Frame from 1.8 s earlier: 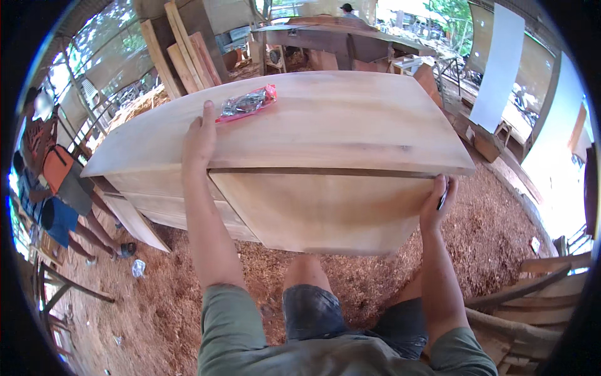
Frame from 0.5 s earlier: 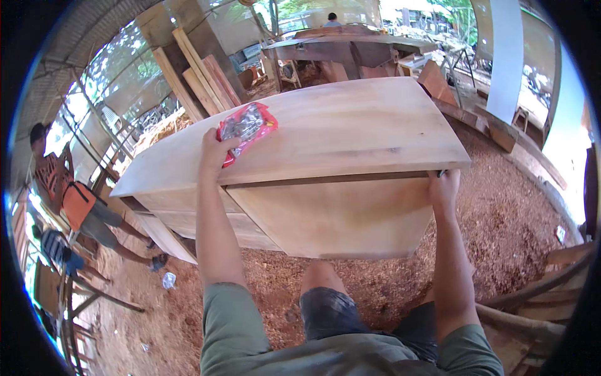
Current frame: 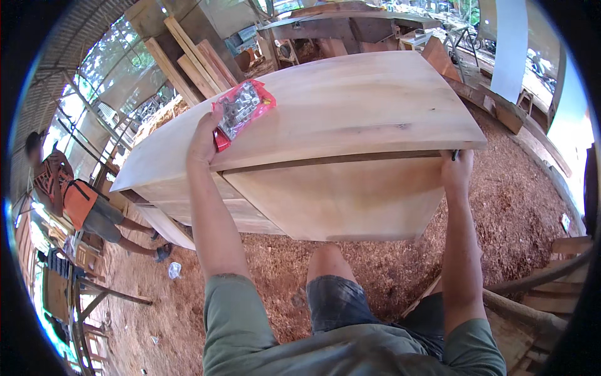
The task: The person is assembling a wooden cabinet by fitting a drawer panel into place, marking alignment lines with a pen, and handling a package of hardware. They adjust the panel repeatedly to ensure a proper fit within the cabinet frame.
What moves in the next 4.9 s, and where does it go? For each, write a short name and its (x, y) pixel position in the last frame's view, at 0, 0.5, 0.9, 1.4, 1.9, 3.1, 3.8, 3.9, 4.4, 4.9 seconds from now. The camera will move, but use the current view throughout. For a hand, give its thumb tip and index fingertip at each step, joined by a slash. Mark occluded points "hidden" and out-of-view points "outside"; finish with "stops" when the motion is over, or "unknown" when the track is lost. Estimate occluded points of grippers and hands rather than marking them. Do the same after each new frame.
red plastic packet of hinges: (242, 110) (239, 104) (252, 120) (257, 126) (227, 117) (224, 114) stops
pen with black cap: (455, 155) (448, 154) (450, 155) (452, 155) (452, 154) (441, 162) (431, 200) stops
wooden cabinet front panel: (340, 199) (337, 197) (339, 198) (340, 197) (339, 198) (346, 197) (346, 189) stops
left hand: (220, 106)/(227, 110) (224, 124)/(218, 120) (208, 117)/(209, 117) (238, 127)/(226, 116) (213, 124)/(194, 126) (207, 120)/(205, 110) (201, 120)/(199, 112) (202, 119)/(201, 112) (207, 118)/(205, 111) (207, 119)/(205, 111)
right hand: (441, 142)/(448, 134) (437, 141)/(442, 132) (440, 141)/(444, 133) (440, 141)/(443, 134) (441, 142)/(443, 134) (439, 151)/(444, 149) (434, 184)/(434, 184) (432, 185)/(432, 186) (433, 185)/(433, 184) (431, 196)/(430, 188)

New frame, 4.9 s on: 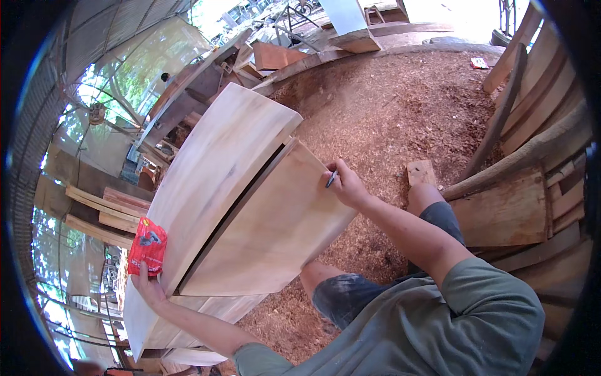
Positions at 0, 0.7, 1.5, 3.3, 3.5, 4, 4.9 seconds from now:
red plastic packet of hinges: (148, 247) (148, 247) (148, 244) (171, 159) (174, 153) (161, 165) (160, 166)
pen with black cap: (332, 179) (335, 177) (345, 167) (179, 142) (183, 137) (170, 159) (184, 129)
wooden cabinet front panel: (272, 227) (271, 226) (276, 233) (255, 244) stops
left hand: (141, 262)/(136, 257) (141, 261)/(137, 255) (149, 255)/(142, 248) (157, 161)/(160, 165) (157, 161)/(162, 165) (147, 159)/(160, 159) (137, 176)/(138, 177)
right hand: (333, 174)/(327, 169) (328, 170)/(329, 168) (337, 165)/(336, 163) (170, 153)/(169, 144) (171, 148)/(167, 134) (170, 165)/(156, 156) (178, 151)/(184, 149)

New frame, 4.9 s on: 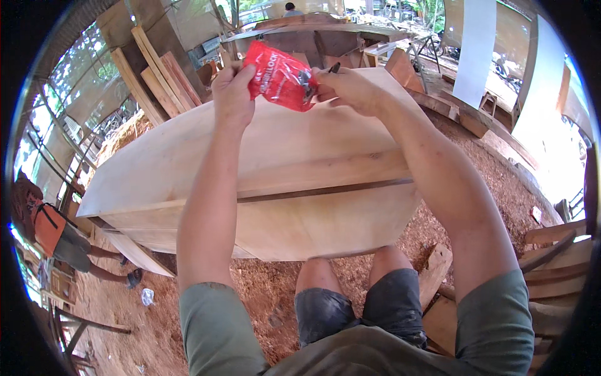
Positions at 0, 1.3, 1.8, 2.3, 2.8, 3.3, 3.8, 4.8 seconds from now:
red plastic packet of hinges: (281, 77) (297, 92) (298, 94) (303, 91) (295, 98) (292, 101) (297, 101) (298, 98)
pen with black cap: (333, 70) (333, 85) (324, 86) (327, 84) (329, 88) (319, 98) (325, 90) (322, 87)
left hand: (250, 65)/(250, 66) (289, 78)/(289, 68) (283, 80)/(291, 73) (285, 82)/(293, 74) (300, 87)/(287, 96) (290, 81)/(291, 96) (295, 86)/(298, 92) (304, 100)/(303, 100)
right hand: (313, 82)/(313, 84) (303, 70)/(299, 68) (302, 74)/(304, 71) (303, 73)/(306, 68) (303, 82)/(302, 75) (297, 96)/(291, 79) (300, 80)/(301, 80) (305, 84)/(302, 86)

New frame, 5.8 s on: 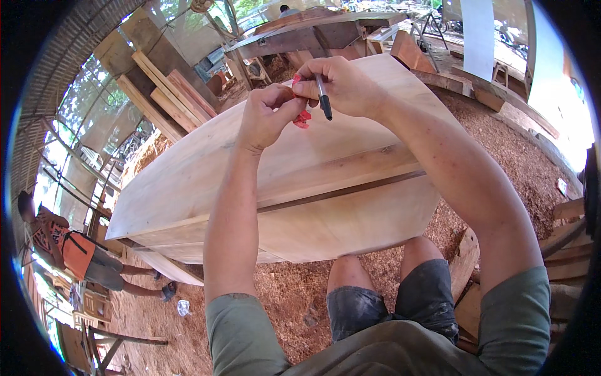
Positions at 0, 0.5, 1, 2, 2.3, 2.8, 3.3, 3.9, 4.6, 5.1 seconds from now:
red plastic packet of hinges: (300, 106) (301, 105) (304, 104) (301, 98) (303, 97) (295, 106) (295, 102) (299, 99) (299, 95) (301, 84)
pen with black cap: (323, 96) (319, 96) (319, 91) (333, 83) (332, 83) (322, 87) (322, 84) (319, 90) (326, 93) (314, 95)
left hand: (301, 101)/(305, 100) (304, 101)/(304, 103) (303, 102)/(303, 103) (311, 102)/(305, 94) (309, 100)/(305, 95) (306, 106)/(300, 102) (301, 96)/(300, 97) (295, 86)/(300, 89) (304, 98)/(302, 97) (299, 91)/(290, 100)
right hand: (294, 87)/(300, 90) (302, 88)/(303, 88) (305, 88)/(308, 89) (309, 90)/(309, 99) (308, 91)/(308, 99) (303, 96)/(306, 99) (303, 91)/(305, 93) (296, 86)/(301, 91) (305, 90)/(309, 97) (304, 89)/(306, 89)

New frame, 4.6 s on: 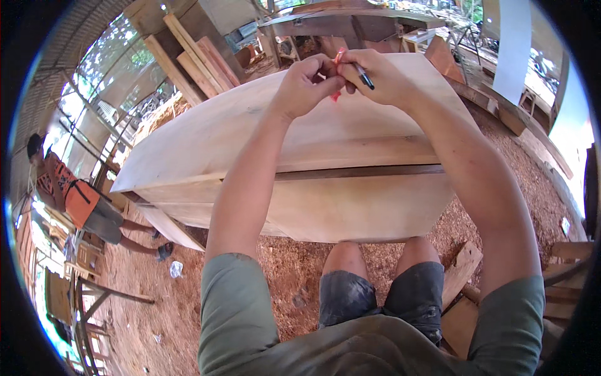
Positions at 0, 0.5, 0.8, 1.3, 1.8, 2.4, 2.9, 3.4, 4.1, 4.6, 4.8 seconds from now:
red plastic packet of hinges: (337, 73) (341, 64) (339, 80) (343, 63) (335, 69) (318, 122) (319, 224) (310, 236) (309, 241) (335, 247) (355, 261)
pen with black cap: (363, 76) (351, 77) (362, 86) (366, 78) (349, 92) (380, 103) (399, 236) (404, 263) (395, 267) (402, 263) (389, 268)
left hand: (341, 77)/(340, 75) (338, 70)/(327, 76) (307, 54)/(304, 62) (336, 84)/(337, 88) (333, 75)/(325, 81) (274, 120)/(282, 121) (260, 204)/(268, 203) (250, 211)/(254, 219) (257, 222)/(261, 230) (269, 228)/(267, 218) (342, 250)/(337, 231)
right hand: (344, 69)/(346, 76) (343, 69)/(344, 69) (343, 70)/(345, 75) (336, 71)/(338, 81) (340, 78)/(346, 81) (348, 98)/(347, 82) (369, 234)/(374, 220) (372, 247)/(364, 238) (362, 247)/(350, 256) (366, 242)/(354, 250) (360, 250)/(352, 261)

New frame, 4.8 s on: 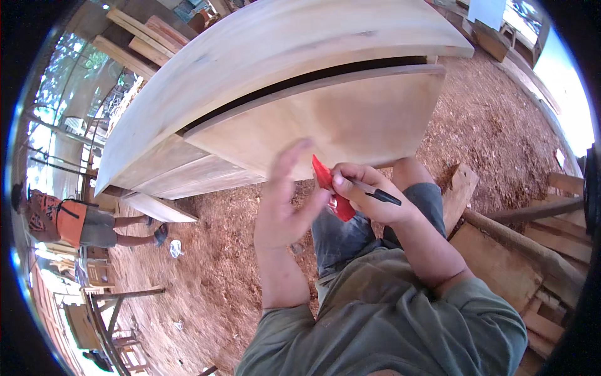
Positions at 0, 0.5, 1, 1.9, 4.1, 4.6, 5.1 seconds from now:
red plastic packet of hinges: (332, 190) (332, 205) (341, 205) (347, 213) (383, 230) (375, 229) (374, 234)
pen with black cap: (374, 192) (354, 202) (351, 196) (368, 197) (410, 213) (389, 225) (383, 222)
left hand: (312, 179)/(302, 157) (331, 202)/(325, 198) (332, 206)/(329, 206) (342, 200)/(338, 200) (360, 212)/(358, 213) (350, 228)/(352, 224) (356, 235)/(356, 233)
right hand: (335, 176)/(329, 191) (345, 197)/(343, 190) (344, 198)/(343, 193) (348, 195)/(347, 197) (379, 206)/(382, 195) (367, 220)/(375, 211) (365, 223)/(372, 212)

